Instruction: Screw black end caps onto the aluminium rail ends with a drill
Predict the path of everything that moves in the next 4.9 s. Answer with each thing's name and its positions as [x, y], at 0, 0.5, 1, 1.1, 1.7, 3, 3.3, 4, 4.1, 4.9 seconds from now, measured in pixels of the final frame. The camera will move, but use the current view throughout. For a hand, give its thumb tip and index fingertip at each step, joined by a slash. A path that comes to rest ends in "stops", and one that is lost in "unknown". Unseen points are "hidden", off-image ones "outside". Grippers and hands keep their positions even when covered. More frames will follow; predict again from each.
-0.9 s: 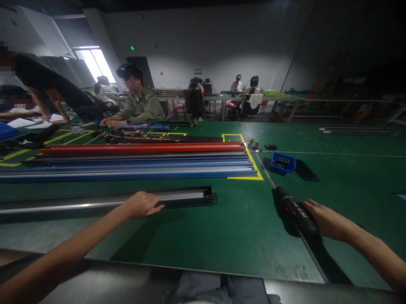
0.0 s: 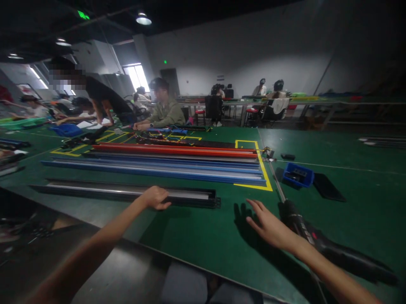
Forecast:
black and silver aluminium rail: [127, 193] [140, 198] [156, 201] [156, 199] [160, 199] stops
long blue aluminium rail: [152, 171] [152, 171] [152, 171] [152, 171] [152, 171] [153, 180] [149, 180] stops
shorter blue aluminium rail: [165, 163] [165, 163] [165, 163] [165, 163] [165, 163] [165, 163] [165, 163] [156, 171] stops
left hand: [170, 202]/[164, 200] [190, 212]/[183, 209] [216, 218]/[205, 215] [211, 207]/[203, 205] [168, 178]/[167, 173] [170, 173]/[169, 168] [176, 170]/[175, 165] [175, 170]/[173, 172] [175, 169]/[172, 172] [176, 169]/[169, 175]
right hand: [248, 218]/[245, 200] [228, 218]/[233, 194] [256, 226]/[257, 199] [257, 227]/[261, 197] [245, 187]/[252, 175] [252, 188]/[252, 177] [247, 177]/[252, 168] [244, 182]/[255, 179] [245, 184]/[255, 181] [248, 184]/[257, 187]

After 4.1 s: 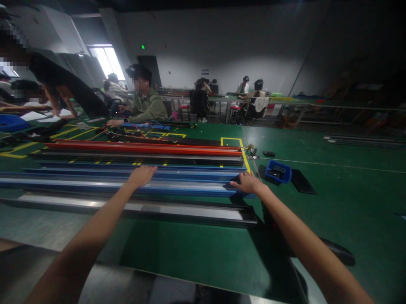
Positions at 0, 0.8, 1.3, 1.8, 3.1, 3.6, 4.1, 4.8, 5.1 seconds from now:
black and silver aluminium rail: [138, 156] [138, 156] [138, 156] [138, 156] [129, 166] [127, 167] [141, 165] stops
left hand: [156, 169]/[153, 172] [156, 169]/[149, 176] [162, 163]/[160, 157] [167, 163]/[165, 158] [166, 163]/[162, 164] [163, 163]/[160, 166] [154, 181]/[155, 177] [113, 214]/[116, 208] [109, 213]/[109, 216]
right hand: [230, 182]/[239, 178] [233, 182]/[241, 184] [224, 166]/[229, 155] [223, 166]/[229, 158] [230, 173]/[230, 168] unknown

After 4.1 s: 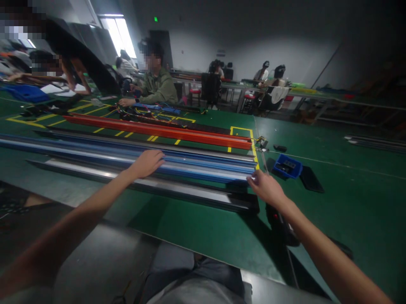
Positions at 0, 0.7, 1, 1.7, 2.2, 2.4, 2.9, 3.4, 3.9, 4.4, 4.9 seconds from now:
black and silver aluminium rail: [145, 183] [153, 185] [153, 186] [142, 173] [156, 163] [155, 157] [159, 150] [161, 143] [164, 139] [167, 133] [169, 132]
left hand: [163, 162]/[164, 158] [126, 187]/[128, 182] [122, 186]/[122, 188] [112, 174]/[112, 175] [130, 165]/[128, 166] [132, 160]/[130, 161] [135, 155]/[133, 156] [143, 149]/[140, 150] [150, 145]/[146, 145] [154, 139]/[152, 140] [160, 137]/[157, 137]
right hand: [248, 177]/[250, 175] [250, 196]/[254, 205] [252, 199]/[254, 207] [257, 198]/[259, 205] [264, 179]/[267, 185] [262, 172]/[266, 180] [255, 161]/[260, 169] [253, 154]/[258, 162] [252, 148]/[258, 154] [252, 143]/[258, 148] [251, 142]/[257, 147]

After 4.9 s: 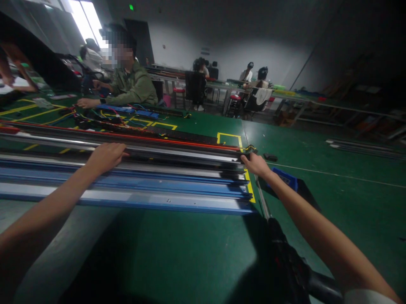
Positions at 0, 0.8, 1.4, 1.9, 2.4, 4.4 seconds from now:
black and silver aluminium rail: [134, 149] [141, 151] [144, 151] [144, 152] [144, 151] [137, 151]
black and silver aluminium rail: [124, 168] [124, 168] [124, 168] [124, 168] [124, 168] [109, 159]
left hand: [127, 153]/[123, 153] [134, 154]/[131, 154] [137, 155]/[135, 155] [140, 155]/[137, 154] [142, 155]/[140, 149] [123, 153]/[123, 150]
right hand: [241, 156]/[248, 160] [237, 158]/[243, 162] [237, 164]/[240, 161] unknown

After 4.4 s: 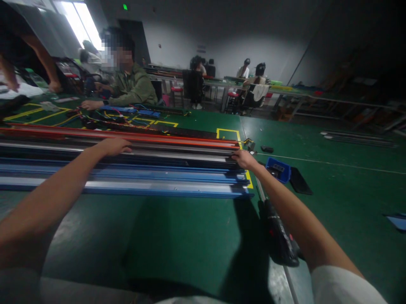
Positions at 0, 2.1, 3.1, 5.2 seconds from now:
long blue aluminium rail: [126, 186] [126, 186] [126, 186] [109, 171]
shorter blue aluminium rail: [133, 173] [133, 173] [133, 173] [131, 158]
black and silver aluminium rail: [121, 153] [95, 208] [93, 208] [121, 211]
left hand: [131, 148]/[130, 146] [85, 197]/[93, 191] [98, 201]/[105, 197] [127, 161]/[129, 158]
right hand: [232, 156]/[232, 159] [233, 202]/[233, 204] [235, 204]/[234, 207] [223, 166]/[223, 167]

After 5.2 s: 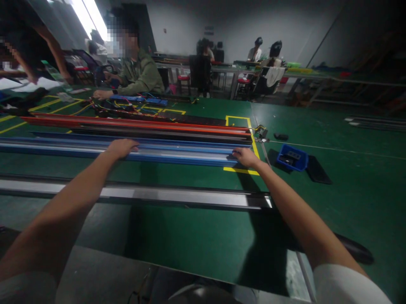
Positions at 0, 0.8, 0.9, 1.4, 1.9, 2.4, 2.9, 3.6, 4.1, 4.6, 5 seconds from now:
long blue aluminium rail: [121, 155] [113, 147] [114, 148] [129, 152] stops
black and silver aluminium rail: [134, 194] [134, 194] [134, 194] [146, 194] [136, 195] [130, 194] [113, 194] stops
black end cap: hidden hidden hidden hidden hidden hidden hidden hidden [294, 155] [222, 194] [226, 196]
left hand: [138, 148]/[139, 145] [140, 144]/[141, 145] [145, 144]/[145, 144] [229, 215]/[230, 190] [178, 212]/[192, 188] [216, 216]/[224, 191] [216, 215]/[223, 190] [215, 215]/[221, 191] [209, 212]/[216, 190] [200, 205]/[209, 186] [200, 205]/[208, 186]
right hand: [233, 153]/[232, 154] [234, 151]/[232, 151] [233, 151]/[232, 151] [254, 140]/[253, 139] [286, 144]/[281, 138] [284, 157]/[280, 155] [284, 159]/[281, 159] [285, 164]/[280, 162] [285, 156]/[286, 155] [233, 198]/[228, 201] [249, 186]/[243, 184]

